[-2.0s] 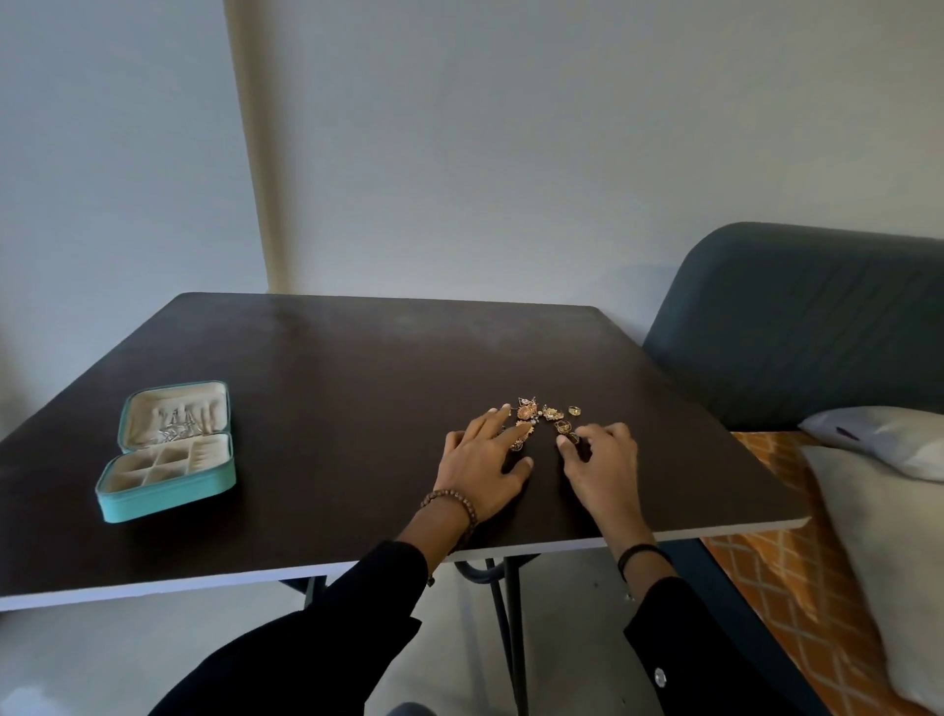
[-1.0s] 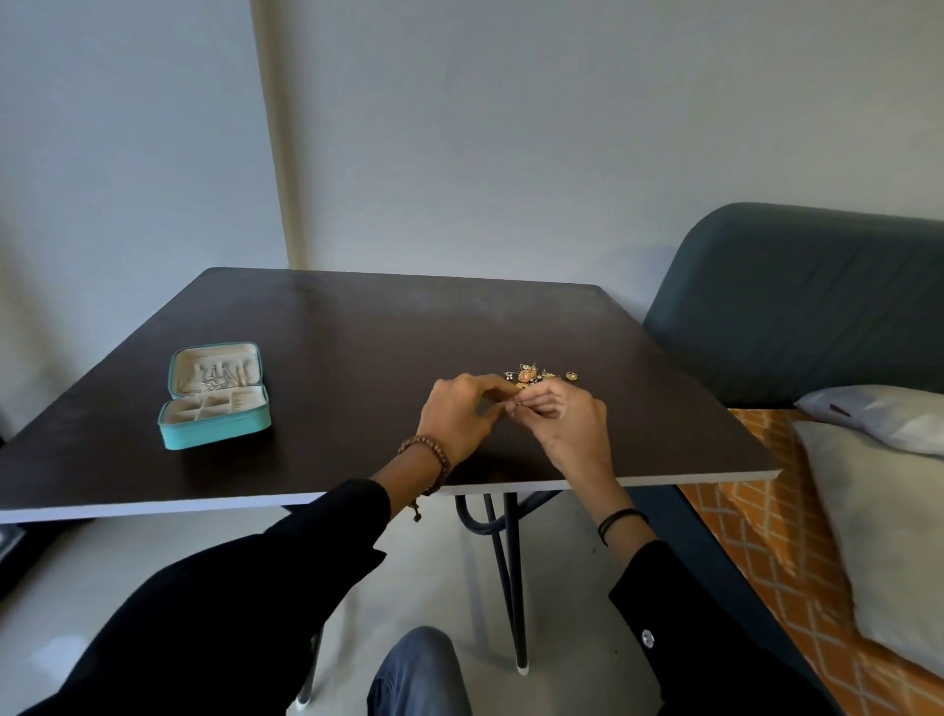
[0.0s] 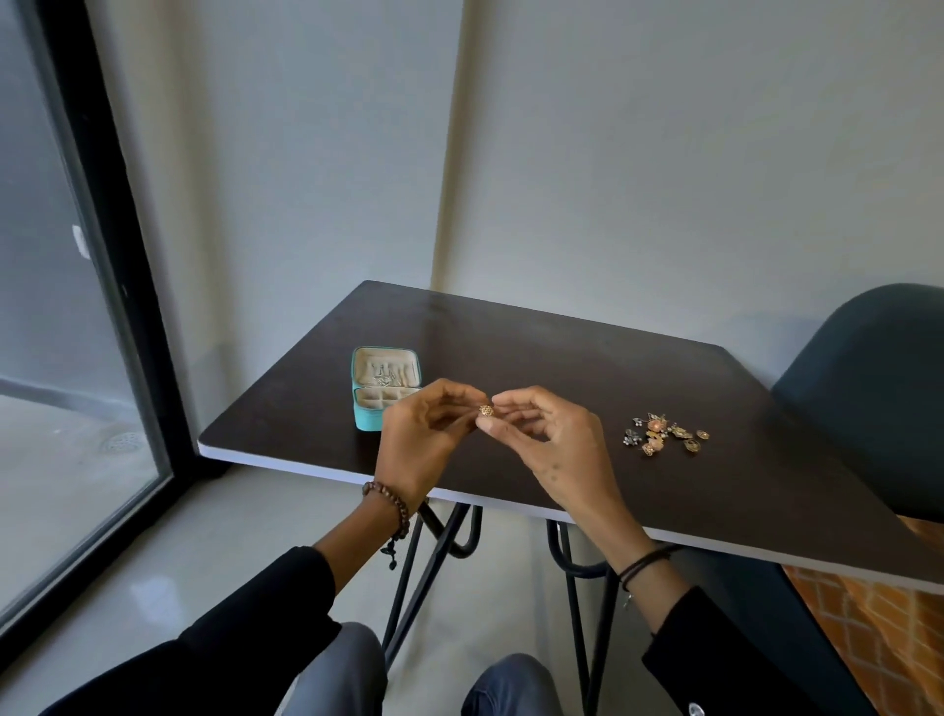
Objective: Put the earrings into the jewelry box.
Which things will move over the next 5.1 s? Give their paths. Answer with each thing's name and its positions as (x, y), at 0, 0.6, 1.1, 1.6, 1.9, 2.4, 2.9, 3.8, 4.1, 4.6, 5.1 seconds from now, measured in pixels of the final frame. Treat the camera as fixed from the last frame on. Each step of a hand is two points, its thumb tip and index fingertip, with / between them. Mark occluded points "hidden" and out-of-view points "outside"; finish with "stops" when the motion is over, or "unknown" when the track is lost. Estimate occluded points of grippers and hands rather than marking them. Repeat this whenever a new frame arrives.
gold ring: (487, 410) (424, 376) (409, 402) (409, 407) (408, 408) hidden hidden (410, 399) stops
gold ring: (649, 449) (649, 449) (649, 449) (649, 449) (649, 449) (649, 449) (649, 449) hidden hidden (693, 438) (690, 441)
left hand: (478, 418)/(480, 400) (390, 378)/(396, 363) (356, 398)/(350, 380) (356, 397)/(351, 381) (358, 396)/(351, 380) (368, 391)/(353, 373) (498, 392)/(490, 372) (683, 466)/(698, 448) (682, 456)/(688, 429) (680, 446)/(686, 431) (689, 442)/(692, 435)
right hand: (484, 423)/(494, 406) (426, 386)/(427, 375) (412, 408)/(409, 399) (413, 409)/(408, 400) (413, 411)/(407, 400) (417, 412)/(415, 406) (518, 410)/(516, 406) (695, 449)/(709, 443) (690, 448)/(694, 442) (693, 451)/(695, 433) (695, 447)/(698, 433)

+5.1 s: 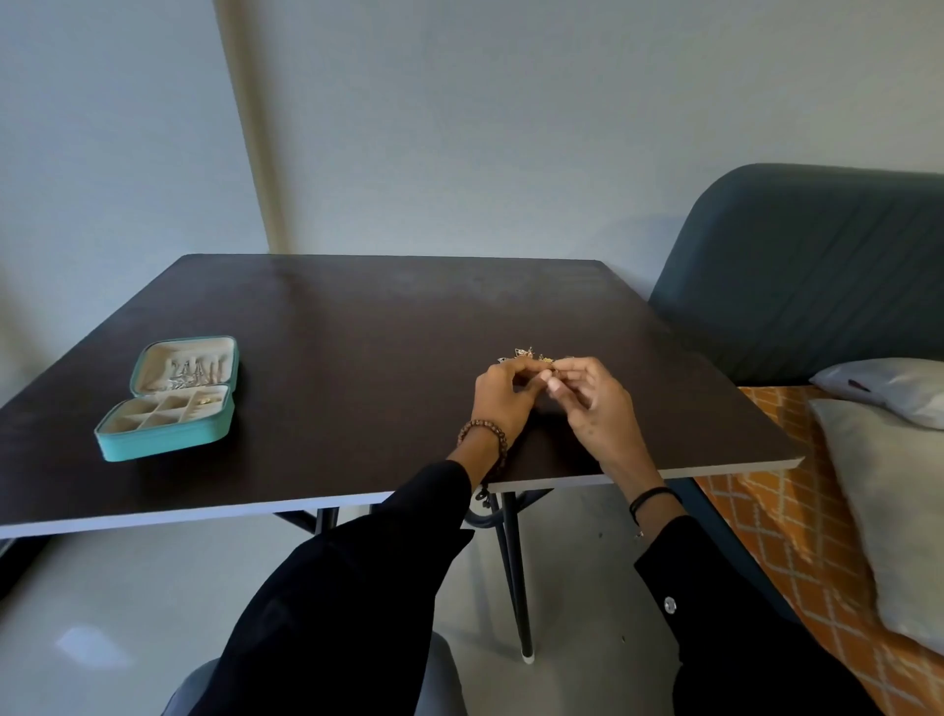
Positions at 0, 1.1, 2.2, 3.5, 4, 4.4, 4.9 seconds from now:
gold ring: (544, 375) (438, 385) (209, 386) (197, 421) (203, 409) stops
left hand: (545, 377)/(549, 368) (432, 397)/(432, 388) (200, 399)/(191, 386) (162, 445)/(166, 397) (160, 444)/(170, 401) (175, 413)/(189, 381) (329, 383)/(338, 356)
right hand: (549, 381)/(553, 365) (434, 398)/(437, 377) (201, 395)/(202, 377) (201, 426)/(193, 416) (209, 424)/(205, 413) (218, 404)/(213, 392) (369, 379)/(367, 366)

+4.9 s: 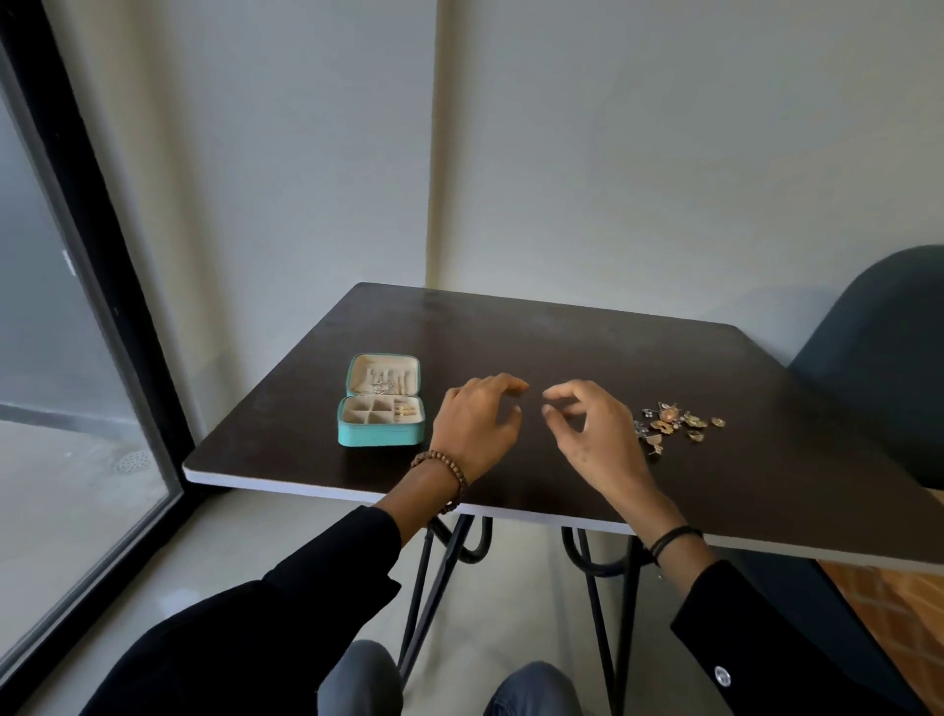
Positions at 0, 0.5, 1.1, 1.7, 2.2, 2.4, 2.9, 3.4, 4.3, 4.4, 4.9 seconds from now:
gold ring: (696, 435) hidden hidden hidden hidden (693, 431) (618, 425) (531, 406) (423, 400) (418, 404) (401, 428)
left hand: (518, 407)/(525, 385) (658, 452)/(671, 434) (684, 445)/(701, 423) (687, 444)/(695, 433) (701, 447)/(705, 437) (690, 437)/(690, 427) (619, 433)/(605, 408) (524, 415)/(512, 390) (355, 399)/(363, 392) (356, 408)/(359, 399) (362, 428)/(357, 408)
right hand: (549, 409)/(547, 397) (690, 440)/(690, 425) (697, 440)/(697, 429) (694, 431)/(696, 443) (708, 445)/(701, 441) (700, 442)/(693, 429) (625, 448)/(626, 418) (531, 428)/(535, 397) (430, 407)/(426, 395) (425, 413)/(420, 401) (409, 435)/(402, 423)

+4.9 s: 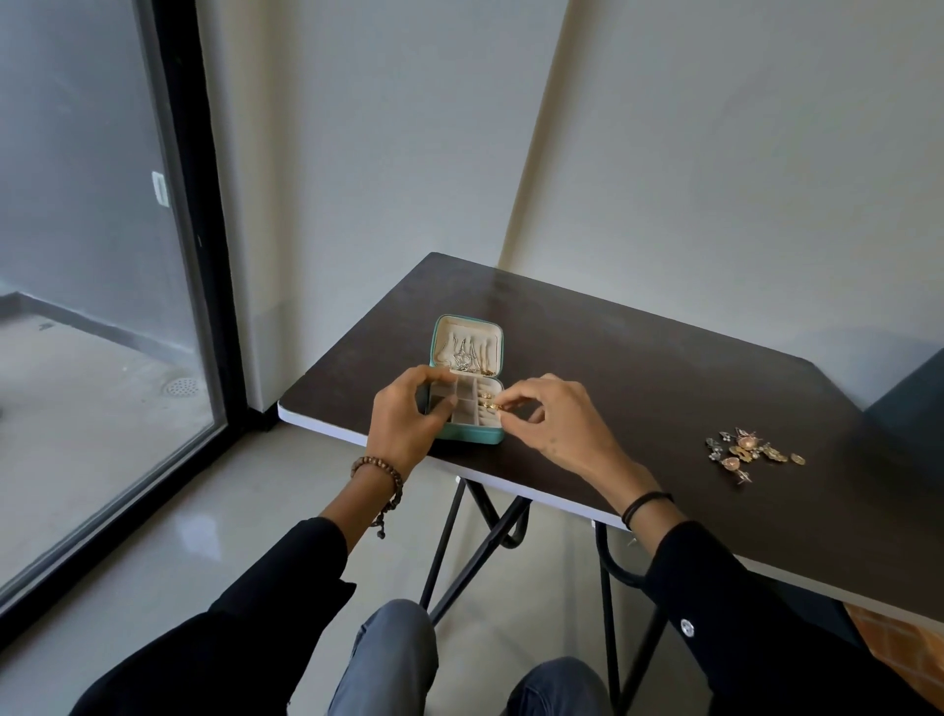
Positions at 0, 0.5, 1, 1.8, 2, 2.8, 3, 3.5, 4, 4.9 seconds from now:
gold ring: (798, 459) (798, 459) (798, 459) (798, 459) (798, 459) (798, 459) (798, 459) hidden hidden (686, 425)
left hand: (453, 399)/(450, 379) (452, 399)/(447, 379) (454, 399)/(448, 379) (523, 390)/(527, 374) (582, 401)/(587, 383) (792, 503)/(804, 480) (796, 492)/(802, 467) (783, 474)/(804, 448) (800, 485)/(816, 475) (696, 432)/(695, 422)
right hand: (501, 415)/(493, 401) (498, 406)/(489, 393) (497, 413)/(489, 402) (550, 410)/(543, 401) (608, 417)/(603, 407) (798, 481)/(804, 469) (805, 474)/(818, 458) (806, 466)/(800, 464) (821, 484)/(818, 481) (705, 437)/(700, 422)

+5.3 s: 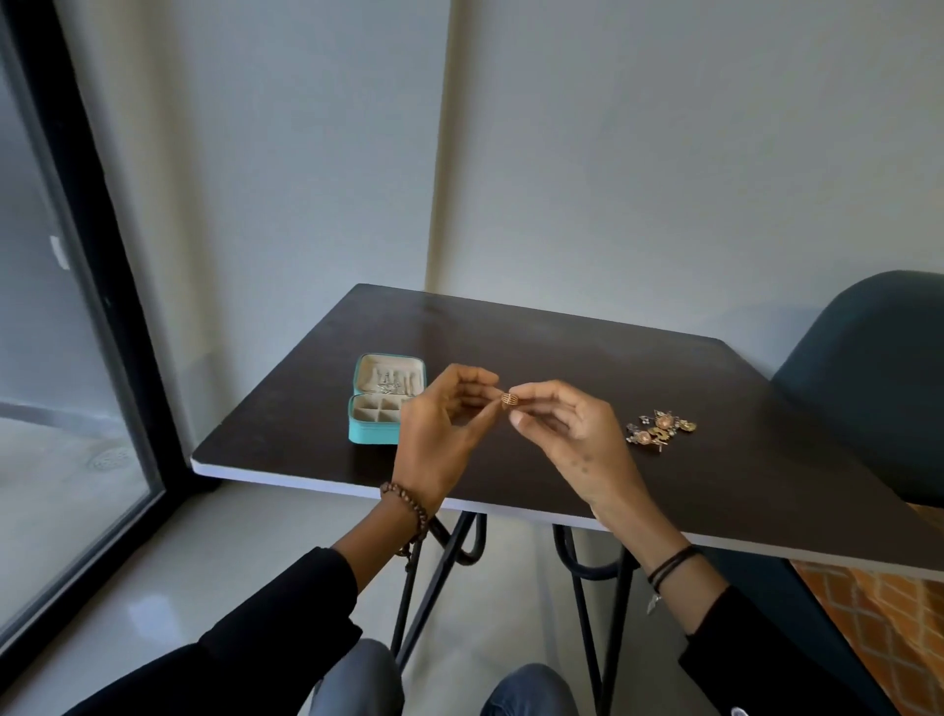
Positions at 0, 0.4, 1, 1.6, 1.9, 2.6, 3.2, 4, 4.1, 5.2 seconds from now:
gold ring: (509, 399) (425, 394) (412, 427) (411, 434) (413, 432) (413, 426) stops
left hand: (506, 405)/(491, 382) (425, 402)/(410, 364) (373, 430)/(369, 406) (375, 434)/(368, 411) (375, 430)/(371, 411) (492, 400)/(497, 386) (621, 457)/(628, 439) (651, 450)/(662, 427) (657, 451)/(666, 429) (645, 430)/(640, 421)
right hand: (515, 419)/(513, 396) (434, 400)/(426, 385) (420, 434)/(414, 422) (421, 438)/(408, 429) (426, 435)/(411, 424) (518, 419)/(512, 398) (657, 457)/(676, 437) (659, 448)/(656, 443) (664, 444)/(662, 438) (669, 412)/(680, 413)

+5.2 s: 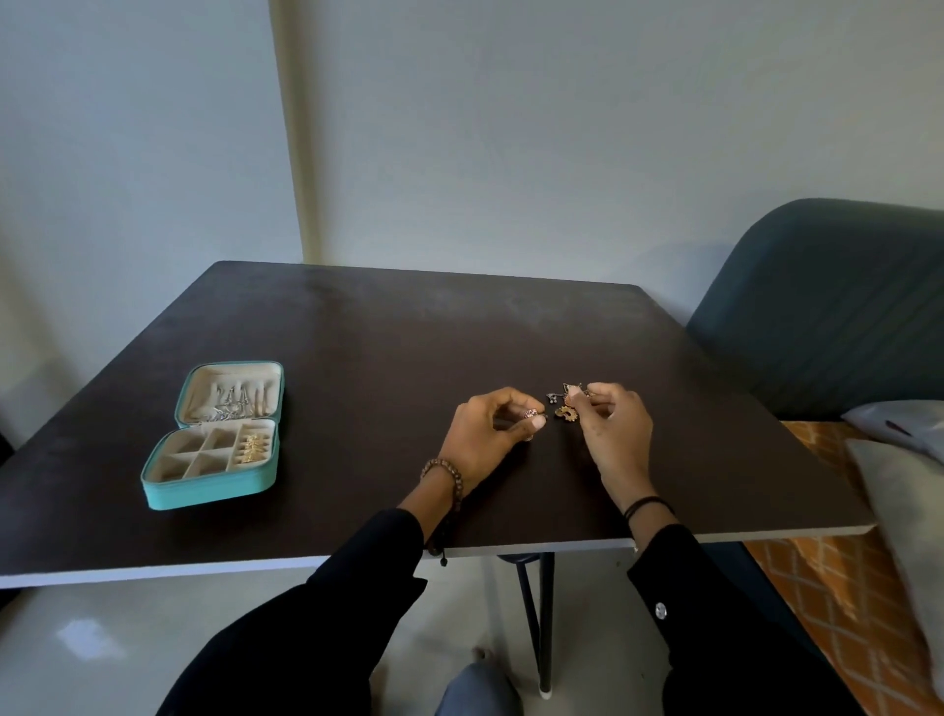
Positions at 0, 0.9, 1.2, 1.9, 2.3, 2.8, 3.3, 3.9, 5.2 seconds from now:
pink teardrop earring: (535, 419) (531, 413) (528, 410) (520, 411) (477, 394) (435, 355) (407, 327) (401, 334) (400, 342)
pink teardrop earring: (574, 393) (572, 392) (581, 394) (559, 395) (508, 394) (455, 357) (426, 329) (413, 340) (422, 340)
left hand: (543, 421)/(539, 410) (536, 415)/(534, 405) (535, 409)/(530, 403) (531, 405)/(523, 397) (483, 390)/(481, 384) (407, 325)/(438, 338) (412, 330)/(409, 321) (405, 323)/(395, 331) (547, 424)/(542, 399)
right hand: (574, 389)/(587, 387) (571, 398)/(577, 394) (588, 390)/(587, 380) (557, 386)/(561, 371) (503, 392)/(510, 386) (486, 319)/(454, 341) (427, 333)/(425, 322) (418, 329)/(413, 331) (565, 420)/(562, 401)

